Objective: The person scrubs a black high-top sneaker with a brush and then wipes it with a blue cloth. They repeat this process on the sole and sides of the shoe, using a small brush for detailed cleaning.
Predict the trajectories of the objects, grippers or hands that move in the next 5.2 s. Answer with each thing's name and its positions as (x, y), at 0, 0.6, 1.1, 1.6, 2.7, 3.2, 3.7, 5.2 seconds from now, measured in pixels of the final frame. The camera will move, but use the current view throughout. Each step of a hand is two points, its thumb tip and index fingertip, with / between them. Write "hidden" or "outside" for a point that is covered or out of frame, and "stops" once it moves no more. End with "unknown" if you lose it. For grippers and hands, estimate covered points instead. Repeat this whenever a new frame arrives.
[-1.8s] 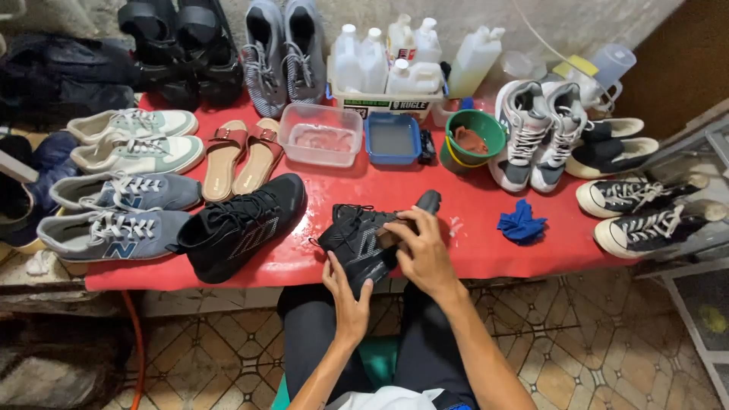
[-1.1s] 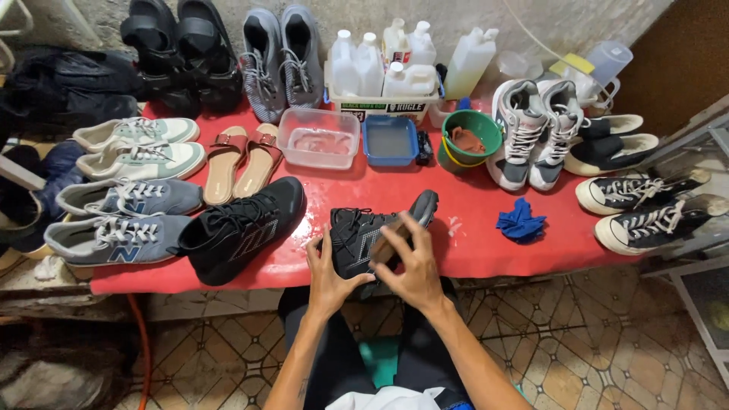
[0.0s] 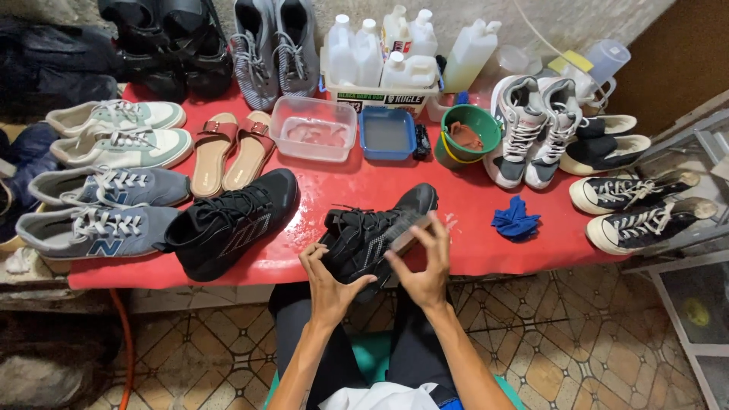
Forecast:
wooden scrub brush: (411, 236) (394, 234) (408, 216) (402, 227) (387, 246) (401, 239) (413, 222) (399, 227)
left hand: (374, 277)/(330, 251) (372, 270)/(329, 237) (371, 270)/(333, 234) (375, 273)/(340, 238) (372, 272)/(337, 233) (373, 276)/(337, 232) (372, 286)/(333, 227) (369, 286)/(331, 225)
right hand: (387, 253)/(413, 228) (375, 250)/(396, 224) (388, 229)/(408, 203) (383, 236)/(397, 210) (371, 273)/(374, 240) (381, 256)/(393, 232) (394, 240)/(413, 214) (380, 242)/(385, 221)

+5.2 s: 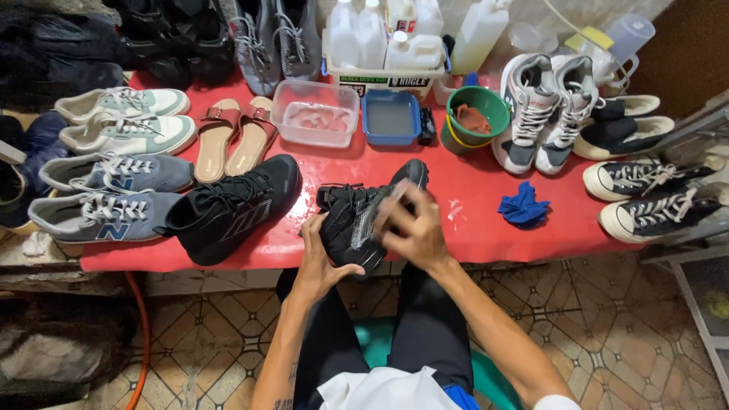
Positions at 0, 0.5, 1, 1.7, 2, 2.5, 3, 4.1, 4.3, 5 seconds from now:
black high-top sneaker: (368, 216) (369, 217) (369, 215) (372, 216) (371, 215) (374, 218) (377, 218) stops
wooden scrub brush: (395, 212) (388, 222) (386, 224) (390, 232) (390, 238) (404, 220) (429, 200) (411, 200) (417, 200) (403, 225)
left hand: (366, 271)/(327, 210) (366, 272)/(331, 212) (368, 271)/(331, 213) (373, 268)/(334, 212) (370, 262)/(332, 212) (373, 264)/(338, 213) (378, 265)/(345, 214) stops
right hand: (376, 226)/(381, 205) (370, 244)/(369, 227) (367, 246)/(364, 223) (378, 254)/(380, 228) (376, 261)/(376, 239) (388, 232)/(398, 210) (407, 213)/(427, 190) (388, 215)/(406, 190) (395, 211)/(417, 188) (384, 246)/(392, 216)

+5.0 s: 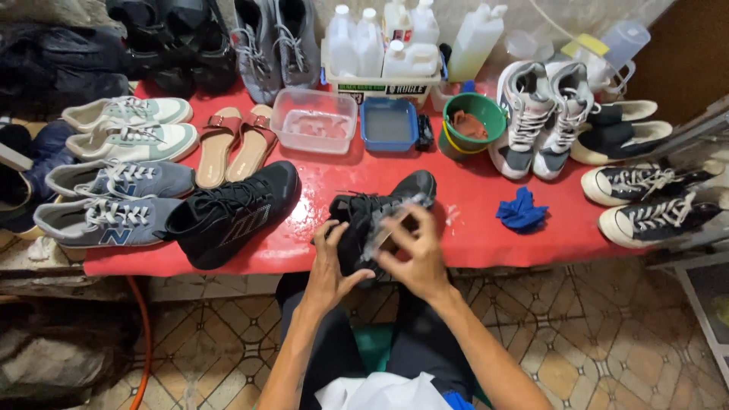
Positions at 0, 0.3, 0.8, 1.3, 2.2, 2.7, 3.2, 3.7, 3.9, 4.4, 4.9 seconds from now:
wooden scrub brush: (398, 228) (391, 237) (422, 217) (420, 219) (420, 205) (402, 220) (389, 239) (412, 225) (401, 232) (385, 248) (386, 246)
right hand: (380, 248)/(386, 219) (376, 259)/(379, 232) (402, 232)/(418, 209) (401, 236)/(416, 214) (402, 224)/(417, 197) (389, 243)/(398, 206) (378, 263)/(385, 231) (390, 241)/(414, 218) (381, 249)/(403, 227) (367, 268)/(387, 244) (369, 266)/(386, 244)

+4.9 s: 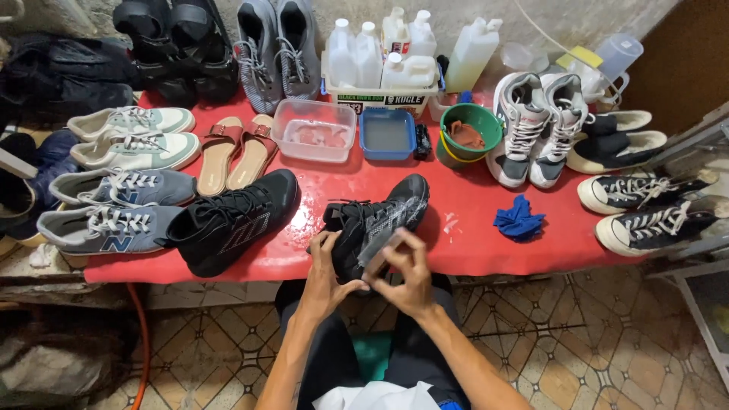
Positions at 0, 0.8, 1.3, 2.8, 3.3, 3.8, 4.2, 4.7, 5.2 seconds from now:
wooden scrub brush: (384, 255) (403, 230) (413, 213) (401, 223) (416, 220) (416, 218) (406, 219) (405, 220) (388, 233)
left hand: (371, 285)/(340, 229) (370, 285)/(343, 231) (371, 278)/(347, 233) (373, 280)/(355, 241) (371, 282)/(360, 243) (372, 281)/(356, 242) (372, 278)/(351, 238) (367, 277)/(345, 236) (365, 278)/(338, 231)
right hand: (366, 275)/(384, 253) (386, 246)/(403, 228) (395, 231)/(417, 209) (387, 238)/(401, 214) (403, 234)/(419, 212) (403, 231)/(418, 209) (392, 232)/(404, 210) (389, 242)/(398, 214) (376, 258)/(374, 234)

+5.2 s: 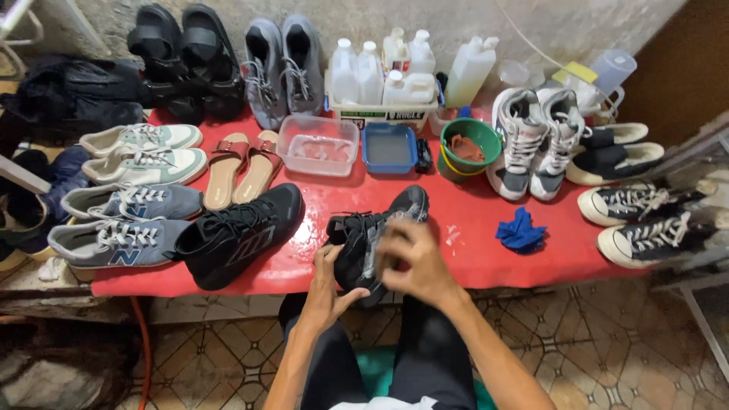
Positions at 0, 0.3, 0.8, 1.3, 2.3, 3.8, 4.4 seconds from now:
wooden scrub brush: (393, 247) (383, 259) (390, 233) (388, 240) (402, 243) (388, 252) (389, 253)
left hand: (370, 292)/(343, 245) (367, 292)/(342, 245) (360, 284)/(342, 231) (374, 288)/(347, 223) (374, 287)/(344, 223) stops
right hand: (381, 272)/(379, 248) (376, 285)/(369, 257) (383, 256)/(384, 226) (374, 259)/(380, 233) (383, 262)/(394, 241) (376, 274)/(385, 252) (382, 272)/(386, 248)

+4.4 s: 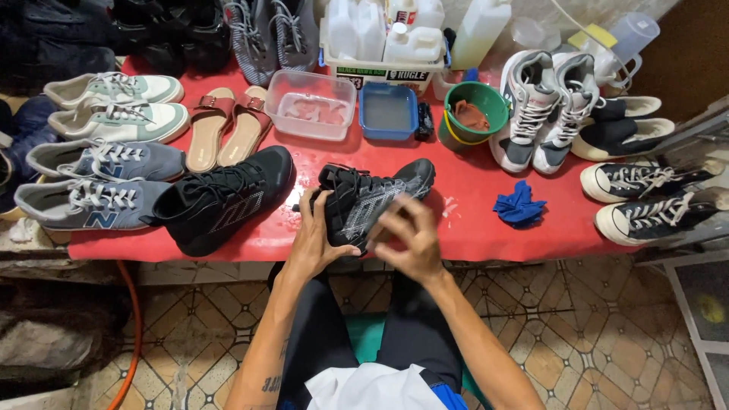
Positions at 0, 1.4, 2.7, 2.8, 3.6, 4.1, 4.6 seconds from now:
wooden scrub brush: (385, 223) (376, 222) (387, 206) (393, 201) (410, 204) (384, 228) (404, 214)
right hand: (377, 243)/(382, 218) (370, 249)/(372, 222) (373, 222)/(378, 196) (380, 219)/(387, 194) (392, 223)/(407, 200) (371, 255)/(378, 226) (376, 230)/(399, 217)

